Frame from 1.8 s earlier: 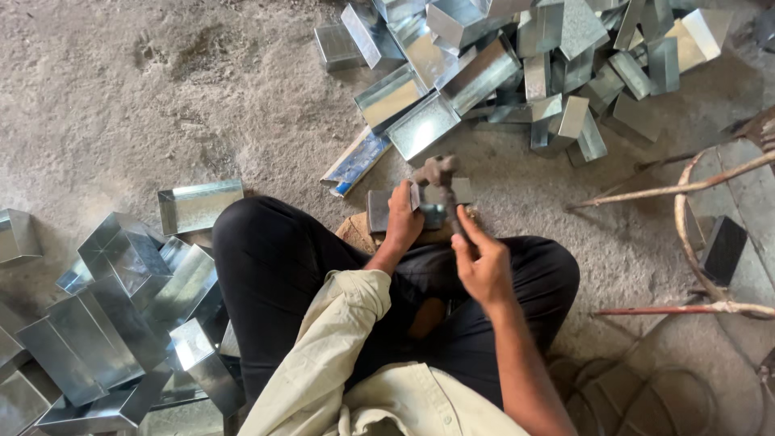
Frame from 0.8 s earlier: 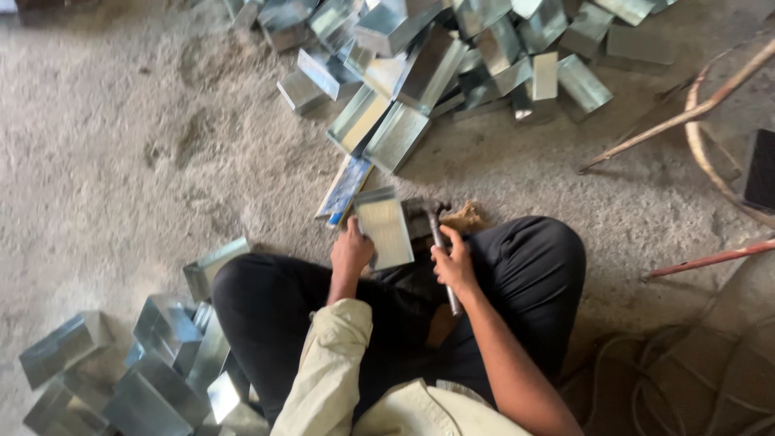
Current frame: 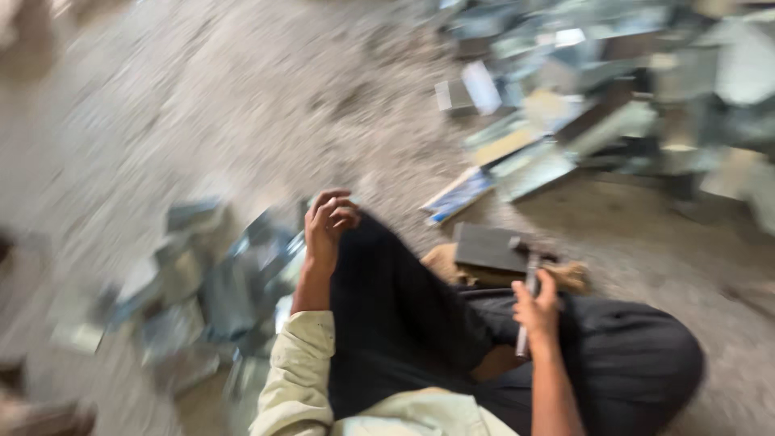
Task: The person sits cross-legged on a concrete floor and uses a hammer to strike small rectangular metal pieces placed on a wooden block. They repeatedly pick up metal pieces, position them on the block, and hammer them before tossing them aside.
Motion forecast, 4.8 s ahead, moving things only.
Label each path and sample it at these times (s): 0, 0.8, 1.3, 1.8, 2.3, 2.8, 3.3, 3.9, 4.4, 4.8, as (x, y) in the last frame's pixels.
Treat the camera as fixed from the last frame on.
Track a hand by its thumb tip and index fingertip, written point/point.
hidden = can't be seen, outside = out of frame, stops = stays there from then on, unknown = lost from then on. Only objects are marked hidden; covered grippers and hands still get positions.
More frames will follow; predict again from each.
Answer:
ball-peen hammer: (530, 281) (521, 268) (508, 257) (499, 257) (509, 250) (535, 242) (512, 234) (490, 216) (498, 223) (532, 256)
small sheet-metal tray: hidden (248, 253) (433, 145) (460, 215) (457, 234) (458, 216) (459, 217) (497, 221) (502, 218) (463, 220)
left hand: (331, 201)/(344, 194) (252, 252)/(241, 244) (430, 176)/(441, 166) (463, 205)/(472, 182) (453, 218)/(479, 206) (469, 211)/(476, 201) (471, 208)/(476, 202) (474, 225)/(477, 203) (482, 223)/(482, 199) (478, 220)/(482, 211)
right hand: (512, 283)/(526, 271) (498, 274)/(500, 266) (494, 260)/(510, 241) (486, 277)/(506, 253) (498, 266)/(507, 258) (521, 268)/(546, 245) (509, 244)/(520, 225) (486, 235)/(496, 208) (491, 246)/(501, 220) (525, 270)/(540, 247)

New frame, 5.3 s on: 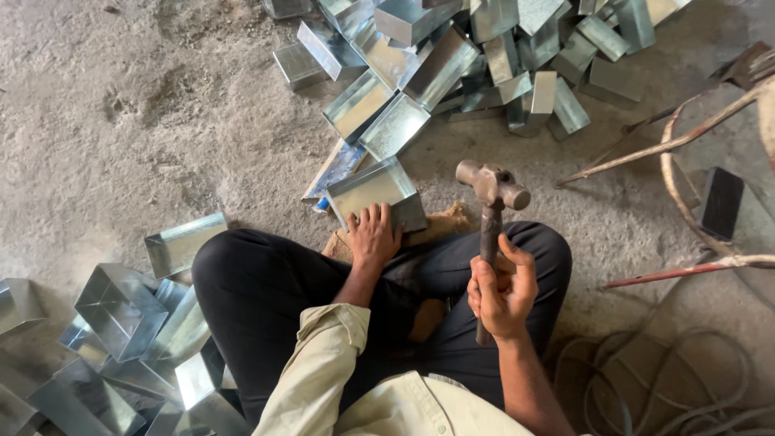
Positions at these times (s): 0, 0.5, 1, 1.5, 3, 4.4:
ball-peen hammer: (489, 230) (451, 230) (445, 236) (452, 233) (434, 253) (454, 246)
small sheet-metal tray: (374, 197) (372, 190) (373, 196) (378, 211) (410, 200) (388, 205)
left hand: (400, 223)/(382, 204) (393, 213)/(376, 205) (391, 212)/(376, 207) (391, 184)/(370, 210) (380, 198)/(380, 185) (400, 189)/(372, 207)
right hand: (481, 266)/(500, 235) (448, 249)/(453, 228) (440, 251)/(447, 228) (457, 255)/(469, 228) (437, 273)/(438, 240) (454, 262)/(458, 238)

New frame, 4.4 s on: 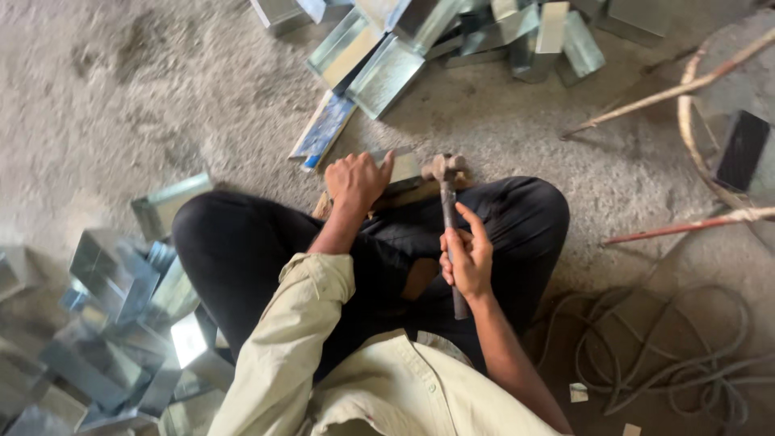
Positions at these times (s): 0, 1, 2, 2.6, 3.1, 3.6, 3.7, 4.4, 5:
ball-peen hammer: (451, 216) (460, 217) (431, 194) (466, 175) (424, 182) (425, 194) (430, 195) (438, 189) (383, 189)
small sheet-metal tray: (381, 173) (349, 155) (378, 185) (363, 175) (360, 180) (360, 177) (361, 182) (400, 164) (403, 161)
left hand: (394, 155)/(366, 176) (371, 176)/(362, 162) (370, 167)/(386, 154) (376, 168)/(377, 152) (375, 162)/(375, 149) (374, 164)/(376, 153) (374, 163)/(375, 154) (377, 176)/(369, 152) (386, 178)/(373, 151)
right hand: (450, 233)/(455, 207) (453, 230)/(460, 207) (428, 204)/(438, 184) (456, 208)/(472, 175) (427, 192)/(430, 162) (424, 212)/(430, 182) (426, 204)/(431, 177) (433, 223)/(448, 179) (386, 212)/(386, 176)

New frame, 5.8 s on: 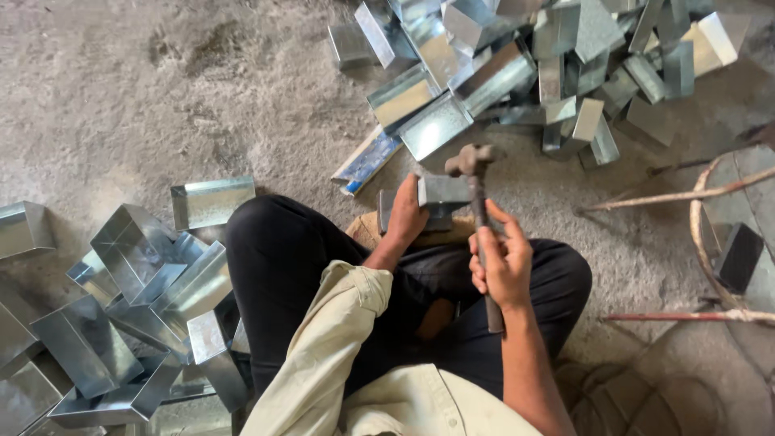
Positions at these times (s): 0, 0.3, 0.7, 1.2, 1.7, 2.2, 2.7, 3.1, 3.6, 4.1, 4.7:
ball-peen hammer: (481, 216) (507, 247) (471, 250) (472, 247) (493, 239) (518, 257) (462, 263) (459, 246) (455, 243) (462, 242) (445, 240)
small sheet-metal tray: (443, 195) (415, 204) (397, 200) (398, 190) (405, 212) (434, 193) (427, 190) (396, 190) (390, 167) hidden hidden
small sheet-metal tray: (216, 356) (216, 356) (216, 356) (216, 356) (216, 356) (216, 356) (216, 356) (216, 356) (216, 356) (216, 356) (208, 335)
left hand: (422, 208)/(421, 182) (403, 189)/(411, 170) (430, 226)/(411, 206) (420, 212)/(408, 201) (427, 186)/(403, 205) (401, 189)/(404, 213) (394, 183)/(397, 205) (424, 203)/(416, 195) (380, 184)/(368, 181) (354, 177)/(323, 135) (229, 319)/(191, 307)
right hand: (482, 238)/(485, 208) (504, 258)/(513, 234) (464, 261)/(473, 241) (466, 258)/(475, 238) (481, 258)/(492, 241) (514, 297)/(532, 276) (461, 284)/(466, 265) (454, 253)/(465, 242) (444, 248)/(458, 239) (452, 247)/(466, 237) (431, 247)/(449, 239)

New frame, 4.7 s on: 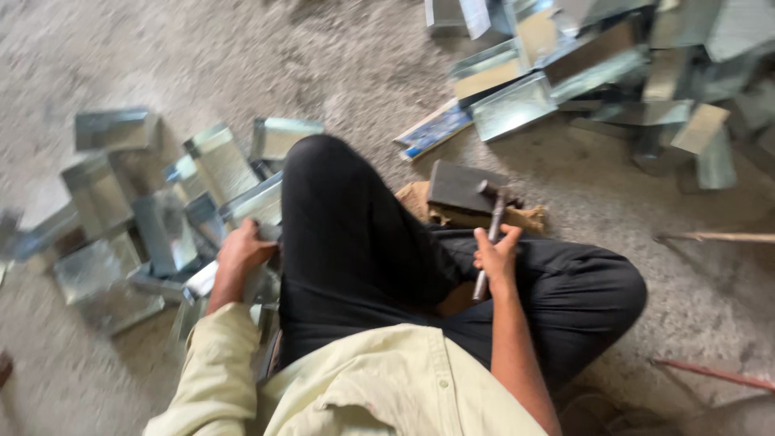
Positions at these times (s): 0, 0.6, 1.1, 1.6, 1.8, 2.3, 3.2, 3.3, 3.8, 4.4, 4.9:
ball-peen hammer: (494, 228) (498, 235) (507, 223) (520, 212) (528, 224) (526, 210) (568, 188) (530, 181) (522, 183) (557, 212) (532, 214)
small sheet-metal tray: (258, 252) (433, 114) (461, 172) (467, 195) (464, 194) (461, 177) (504, 173) (507, 173) (505, 171) (464, 183) (463, 183)
left hand: (278, 245)/(252, 227) (432, 168)/(440, 148) (475, 172)/(489, 143) (459, 177)/(483, 168) (465, 178)/(486, 166) (477, 172)/(478, 167) (480, 180)/(481, 154) (482, 181)/(484, 153) (485, 183)/(485, 156) (482, 174)/(482, 170) (478, 175)/(480, 168)
right hand: (477, 231)/(499, 228) (486, 236)/(491, 239) (486, 232)/(508, 215) (508, 232)/(530, 210) (512, 237)/(536, 218) (514, 224)/(534, 200) (537, 228)/(574, 197) (515, 207)/(534, 176) (513, 209)/(528, 178) (537, 237)/(560, 216) (522, 226)/(537, 204)

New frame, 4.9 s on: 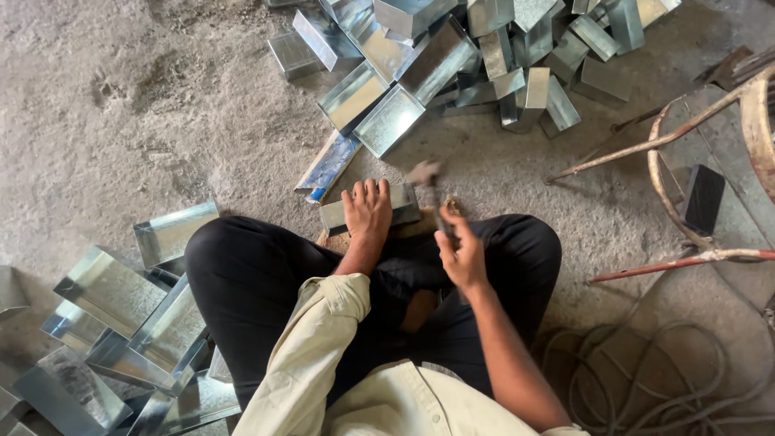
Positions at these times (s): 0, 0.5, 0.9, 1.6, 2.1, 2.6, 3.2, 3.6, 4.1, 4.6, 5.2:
ball-peen hammer: (441, 218) (457, 225) (428, 233) (450, 242) (475, 247) (463, 263) (467, 260) (438, 230) (455, 204) (496, 199) (463, 188)
small sheet-metal tray: (369, 210) (363, 192) (363, 187) (369, 207) (400, 192) (406, 187) (358, 219) (365, 224) (373, 204) (413, 189) (425, 190)
left hand: (379, 195)/(379, 188) (400, 219)/(379, 193) (392, 218)/(381, 203) (391, 180)/(380, 202) (365, 183)/(373, 202) (384, 186)/(382, 195) (379, 199)/(385, 191) (372, 199)/(388, 180) (388, 194)/(387, 187) (392, 203)/(385, 178) (401, 204)/(392, 180)
right hand: (437, 232)/(441, 208) (454, 247)/(461, 219) (425, 248)/(431, 227) (445, 258)/(452, 238) (467, 289)/(488, 260) (461, 289)/(469, 266) (466, 289)/(481, 256) (436, 247)/(444, 221) (449, 231)/(459, 203) (489, 250)/(513, 205) (453, 234)/(470, 194)

